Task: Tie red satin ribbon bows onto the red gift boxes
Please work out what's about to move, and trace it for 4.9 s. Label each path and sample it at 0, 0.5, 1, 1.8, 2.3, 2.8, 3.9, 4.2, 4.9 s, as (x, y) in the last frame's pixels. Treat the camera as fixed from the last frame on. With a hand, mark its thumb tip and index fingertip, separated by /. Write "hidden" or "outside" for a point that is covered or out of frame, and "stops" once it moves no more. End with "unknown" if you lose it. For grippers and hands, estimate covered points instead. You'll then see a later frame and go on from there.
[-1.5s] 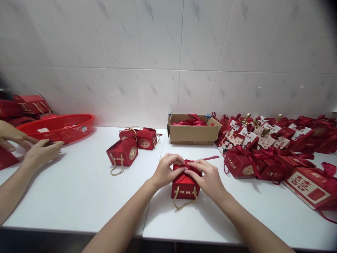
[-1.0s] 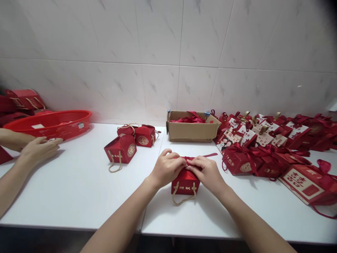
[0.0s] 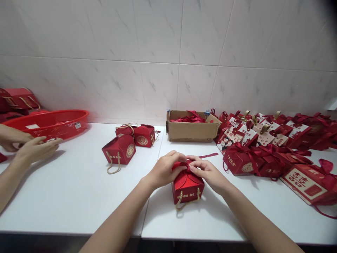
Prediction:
red gift box with rope handles: (187, 186) (183, 186) (184, 190) (187, 195) stops
red satin ribbon: (187, 166) (186, 167) (188, 171) (191, 175) (189, 178) (188, 181) (190, 179) stops
left hand: (183, 166)/(185, 164) (187, 172)/(183, 168) (185, 173)/(186, 172) (187, 173)/(189, 174) (183, 173)/(183, 173) (184, 167)/(181, 168) (189, 177)/(183, 178) (189, 175)/(181, 178) (189, 171)/(182, 175)
right hand: (190, 167)/(190, 175) (186, 167)/(183, 174) (196, 172)/(189, 177) (192, 164)/(190, 168) (202, 177)/(187, 177) (200, 180)/(185, 184) (200, 181)/(203, 180) (199, 182)/(201, 181) (198, 179)/(202, 183)

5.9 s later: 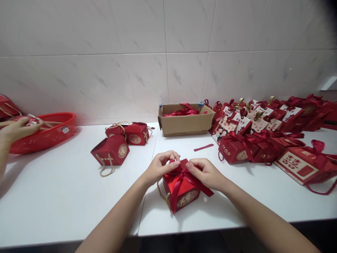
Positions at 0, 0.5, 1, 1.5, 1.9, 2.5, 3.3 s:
left hand: (180, 163)/(172, 168) (184, 170)/(170, 173) (181, 170)/(174, 174) (179, 169)/(170, 172) (181, 169)/(170, 173) (180, 167)/(169, 170) (178, 167)/(168, 169)
right hand: (184, 169)/(190, 178) (184, 167)/(200, 174) (183, 178)/(202, 179) (187, 166)/(201, 176) (185, 174)/(204, 176) (186, 172)/(201, 179) (189, 161)/(200, 168)

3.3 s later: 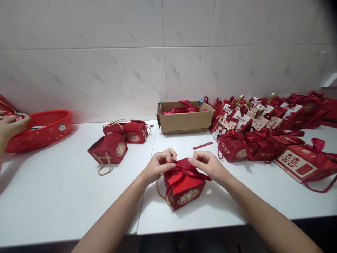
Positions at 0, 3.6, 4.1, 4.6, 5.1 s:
red gift box with rope handles: (184, 186) (277, 161) stops
red satin ribbon: (184, 171) (294, 145) stops
red gift box with rope handles: (108, 149) (174, 154) (172, 153) (173, 154) (171, 147)
red satin ribbon: hidden hidden (188, 110) (217, 88) (231, 158)
left hand: (176, 166)/(165, 167) (170, 159)/(157, 135) (168, 158)/(156, 135) (168, 160)/(157, 137) (160, 107)/(157, 103)
right hand: (187, 159)/(198, 167) (195, 113)/(195, 110) (190, 106)/(192, 105) (225, 86)/(229, 81) (223, 110)/(234, 111)

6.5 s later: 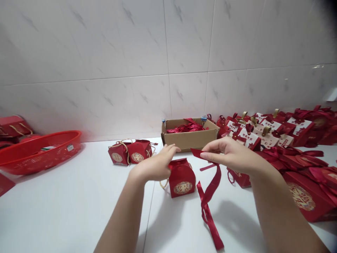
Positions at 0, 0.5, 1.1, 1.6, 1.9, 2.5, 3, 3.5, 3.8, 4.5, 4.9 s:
red gift box with rope handles: (182, 178) (179, 184) (178, 185) (178, 185) stops
red satin ribbon: (211, 190) (223, 194) (220, 191) (211, 191) (199, 190) (196, 183) (198, 189) (198, 189) (197, 188) (192, 177) (181, 168)
left hand: (167, 170)/(182, 152) (179, 178)/(177, 158) (182, 172)/(183, 171) (181, 157)/(182, 159) (177, 149)/(176, 153) (173, 176)/(164, 180) (172, 178)/(162, 181) (167, 167)/(166, 170) (171, 165)/(167, 171) (160, 144)/(159, 148) (133, 130)/(134, 131)
right hand: (200, 156)/(204, 165) (196, 165)/(204, 172) (188, 168)/(198, 173) (184, 154)/(184, 151) (184, 149)/(183, 155) (175, 159)/(179, 165) (173, 166)/(176, 174) (173, 165)/(177, 173) (173, 165)/(177, 173) (185, 168)/(185, 154) (207, 177)/(196, 168)

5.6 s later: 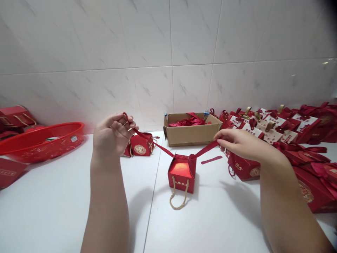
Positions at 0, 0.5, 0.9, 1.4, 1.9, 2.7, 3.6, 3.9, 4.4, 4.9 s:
red gift box with rope handles: (182, 174) (183, 174) (184, 176) (191, 183) (193, 190) (198, 202) (184, 186) stops
red satin ribbon: (182, 159) (183, 160) (183, 163) (191, 169) (193, 174) (196, 184) (183, 171) stops
left hand: (123, 115)/(122, 118) (130, 118)/(129, 119) (136, 113)/(134, 108) (135, 111)/(122, 92) (111, 107)/(95, 91) (118, 112)/(94, 106) (140, 112)/(136, 104) (147, 117)/(143, 103) (153, 117)/(139, 108) (167, 121)/(157, 109)
right hand: (220, 143)/(214, 141) (218, 126)/(217, 125) (224, 122)/(223, 122) (233, 135)/(232, 117) (259, 124)/(262, 109) (272, 111)/(268, 109) (217, 118)/(213, 114) (209, 113)/(207, 110) (207, 112)/(209, 108) (192, 121)/(196, 113)

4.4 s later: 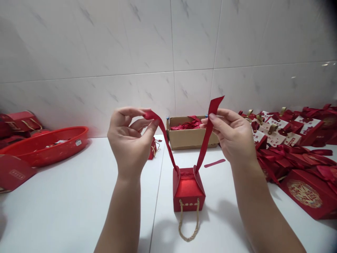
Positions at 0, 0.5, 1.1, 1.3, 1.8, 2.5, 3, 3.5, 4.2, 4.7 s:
red satin ribbon: (187, 175) (186, 175) (191, 133) (190, 132) (184, 145) (186, 142) (186, 137) (187, 170) (186, 178) (187, 179)
left hand: (159, 122)/(147, 114) (173, 126)/(162, 114) (187, 136)/(182, 121) (188, 140)/(179, 122) (183, 144)/(183, 149) (181, 145)/(184, 145) (162, 138)/(162, 134) (133, 176)/(129, 167) (120, 199)/(122, 193) (118, 198)/(118, 189)
right hand: (211, 116)/(212, 113) (196, 125)/(199, 117) (189, 130)/(183, 133) (189, 129)/(183, 131) (191, 145)/(183, 147) (194, 143)/(191, 150) (205, 131)/(199, 134) (233, 168)/(233, 173) (235, 187)/(240, 197) (246, 185)/(253, 196)

